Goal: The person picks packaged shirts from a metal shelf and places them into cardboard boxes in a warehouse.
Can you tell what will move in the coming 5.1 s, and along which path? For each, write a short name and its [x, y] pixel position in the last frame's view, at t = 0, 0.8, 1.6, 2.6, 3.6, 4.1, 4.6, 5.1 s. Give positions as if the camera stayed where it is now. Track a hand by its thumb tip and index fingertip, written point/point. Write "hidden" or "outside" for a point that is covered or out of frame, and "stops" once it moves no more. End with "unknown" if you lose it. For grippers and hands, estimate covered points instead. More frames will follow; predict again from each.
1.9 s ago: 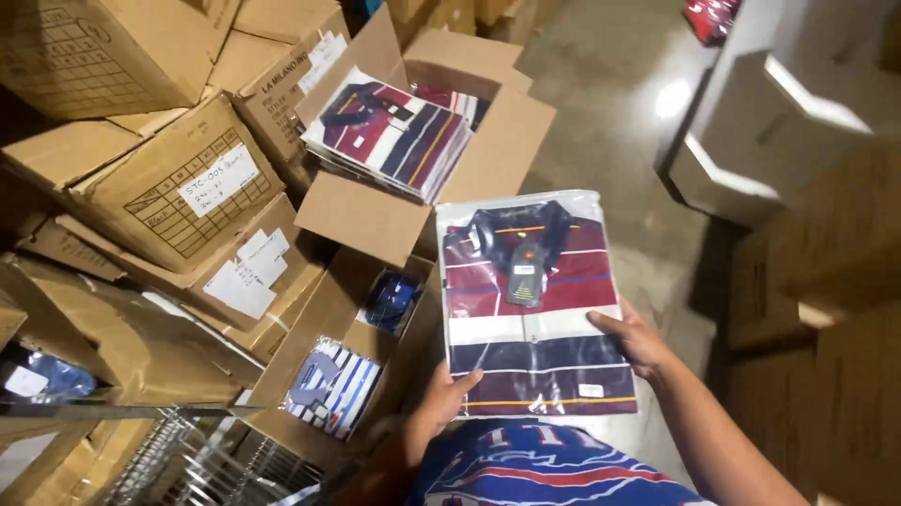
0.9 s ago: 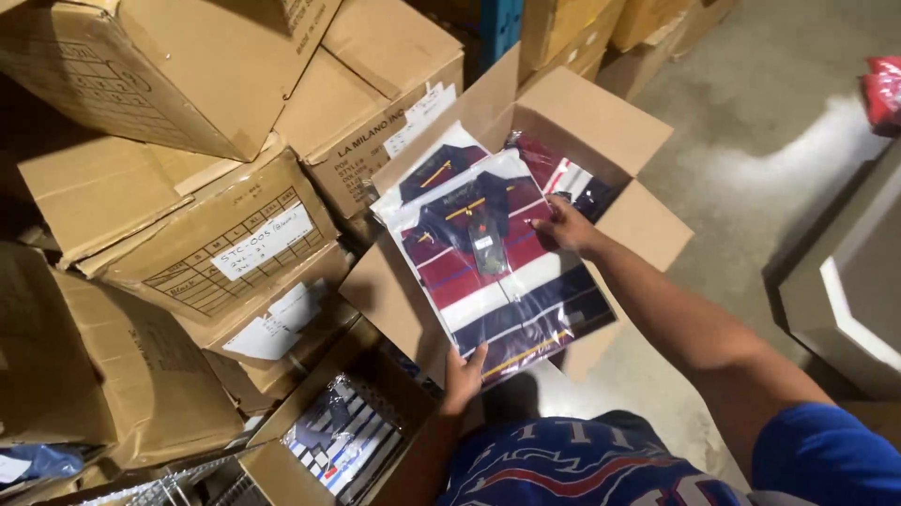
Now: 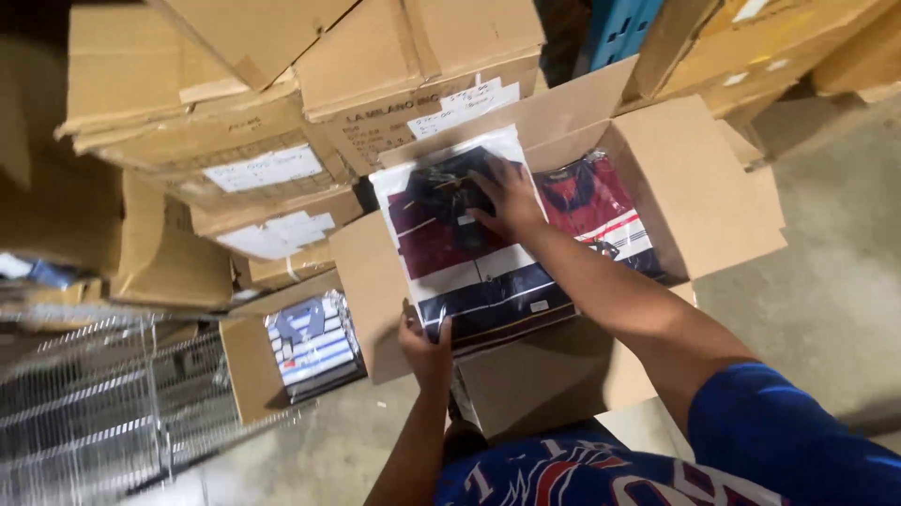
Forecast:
left hand: [454, 311]/[409, 309] [459, 339]/[417, 340] [423, 423]/[396, 413] outside outside outside outside outside
right hand: [467, 210]/[468, 169] [440, 207]/[442, 168] [516, 388]/[513, 368] outside outside outside outside outside

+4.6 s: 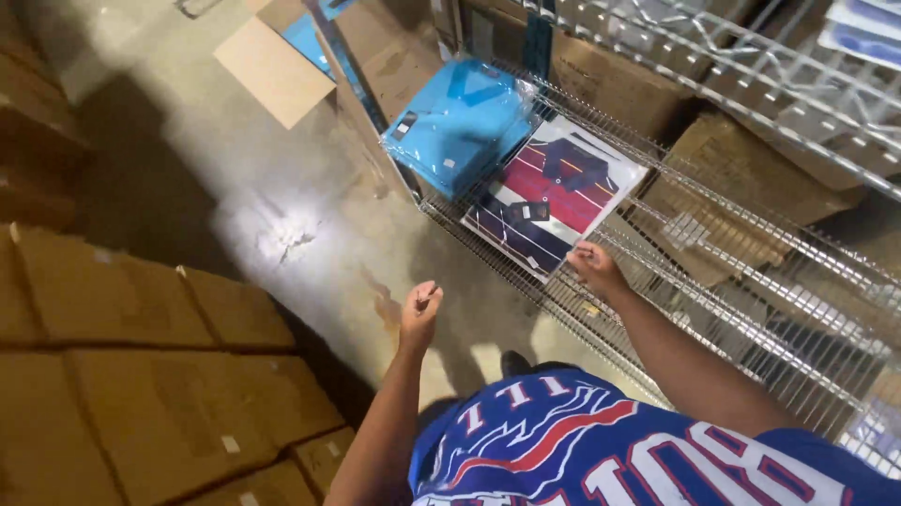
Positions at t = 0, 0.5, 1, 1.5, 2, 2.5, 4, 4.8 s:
striped polo shirt in plastic bag: [555, 195] [555, 195] [549, 184] [558, 181] [540, 199] [506, 202] outside outside
left hand: [439, 290]/[432, 282] [459, 208]/[459, 202] [490, 202]/[488, 186] [494, 197]/[492, 179] [494, 204]/[491, 197] [443, 205]/[447, 204] outside outside
right hand: [568, 254]/[579, 244] [550, 226]/[566, 229] [547, 226]/[569, 237] [554, 234]/[581, 234] [537, 222]/[547, 229] [500, 243]/[528, 233] outside outside

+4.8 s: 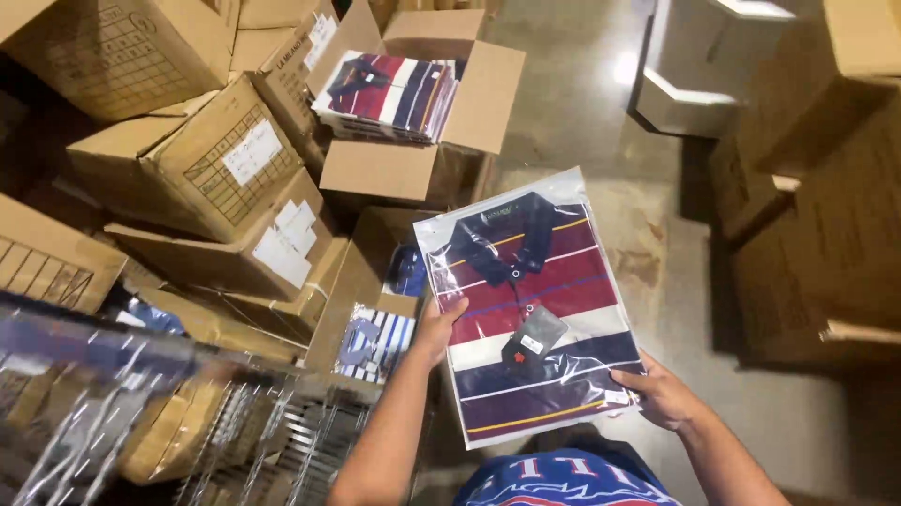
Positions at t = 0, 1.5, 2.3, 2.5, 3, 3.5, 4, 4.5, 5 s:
striped polo shirt in plastic bag: [528, 309] [396, 81] [392, 81] [393, 71] [392, 82] [387, 71] [393, 57] [401, 60] hidden
left hand: [466, 300]/[458, 285] [374, 107]/[358, 112] [372, 102]/[347, 113] [377, 85]/[348, 84] [376, 87]/[351, 89] [375, 77]/[348, 70] [431, 141]/[413, 154] [524, 227]/[522, 245] [618, 341]/[616, 357]
right hand: [614, 377]/[607, 355] [439, 56]/[436, 51] [437, 66]/[431, 57] [437, 68]/[428, 52] [433, 74]/[428, 60] [435, 74]/[430, 59] [454, 71]/[442, 67] [469, 134]/[462, 140] [472, 253]/[471, 261]

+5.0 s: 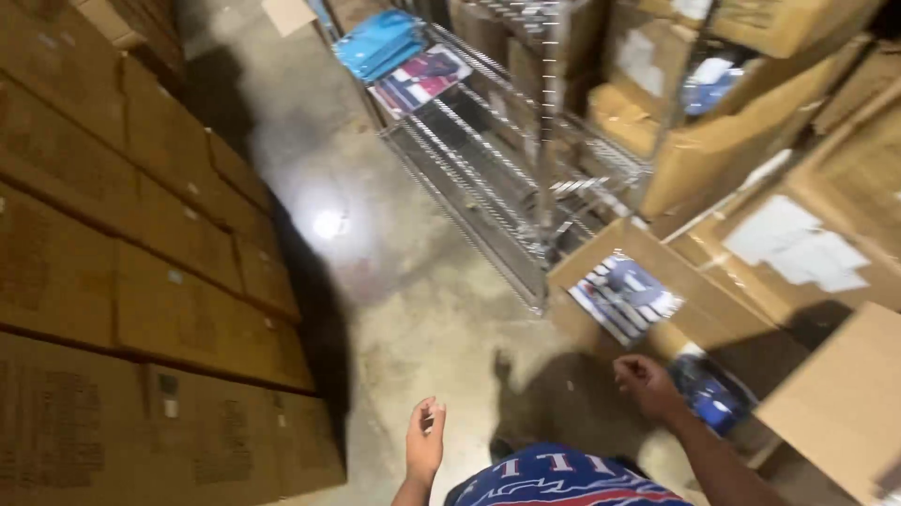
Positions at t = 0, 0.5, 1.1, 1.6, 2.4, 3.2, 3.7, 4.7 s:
left hand: [441, 407]/[436, 400] [332, 282]/[332, 281] [292, 224]/[292, 225] [266, 148]/[268, 150] [306, 76]/[309, 77] [376, 65]/[381, 74] [397, 76]/[403, 77] [379, 75]/[387, 80]
right hand: [617, 366]/[613, 365] [467, 239]/[471, 231] [374, 151]/[380, 149] [360, 97]/[377, 101] [394, 88]/[407, 98] [403, 86]/[417, 95] [413, 96]/[433, 106] [384, 73]/[391, 79]

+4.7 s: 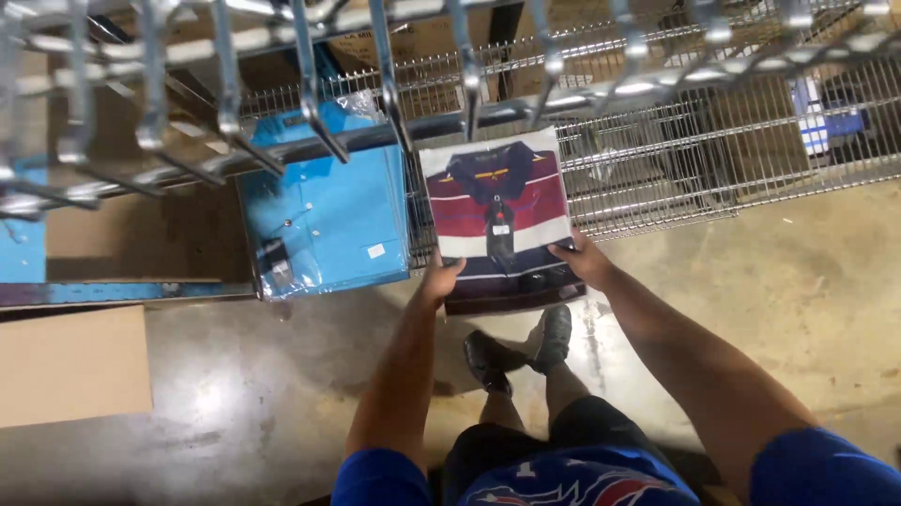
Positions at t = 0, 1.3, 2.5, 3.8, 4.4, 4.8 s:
striped polo shirt in plastic bag: [501, 221] outside outside outside outside outside
left hand: [473, 257]/[453, 247] [817, 399]/[804, 339] outside outside outside outside
right hand: [538, 247]/[542, 239] outside outside outside outside outside

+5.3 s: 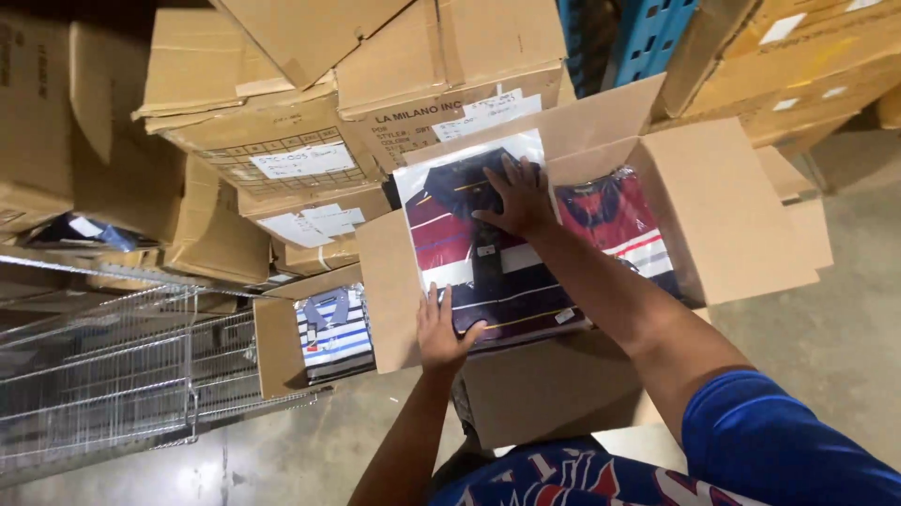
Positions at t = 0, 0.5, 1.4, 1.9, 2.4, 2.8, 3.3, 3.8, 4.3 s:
striped polo shirt in plastic bag: [491, 239] [491, 247] [487, 244] [550, 194] [550, 194] hidden hidden hidden hidden
left hand: [488, 322]/[449, 284] [485, 320]/[450, 282] [473, 347]/[433, 311] outside/[361, 492] outside outside outside outside outside
right hand: [472, 212]/[486, 168] [468, 211]/[481, 172] [535, 291]/[552, 239] [467, 423]/[469, 404] [348, 482]/[364, 475] outside outside outside outside

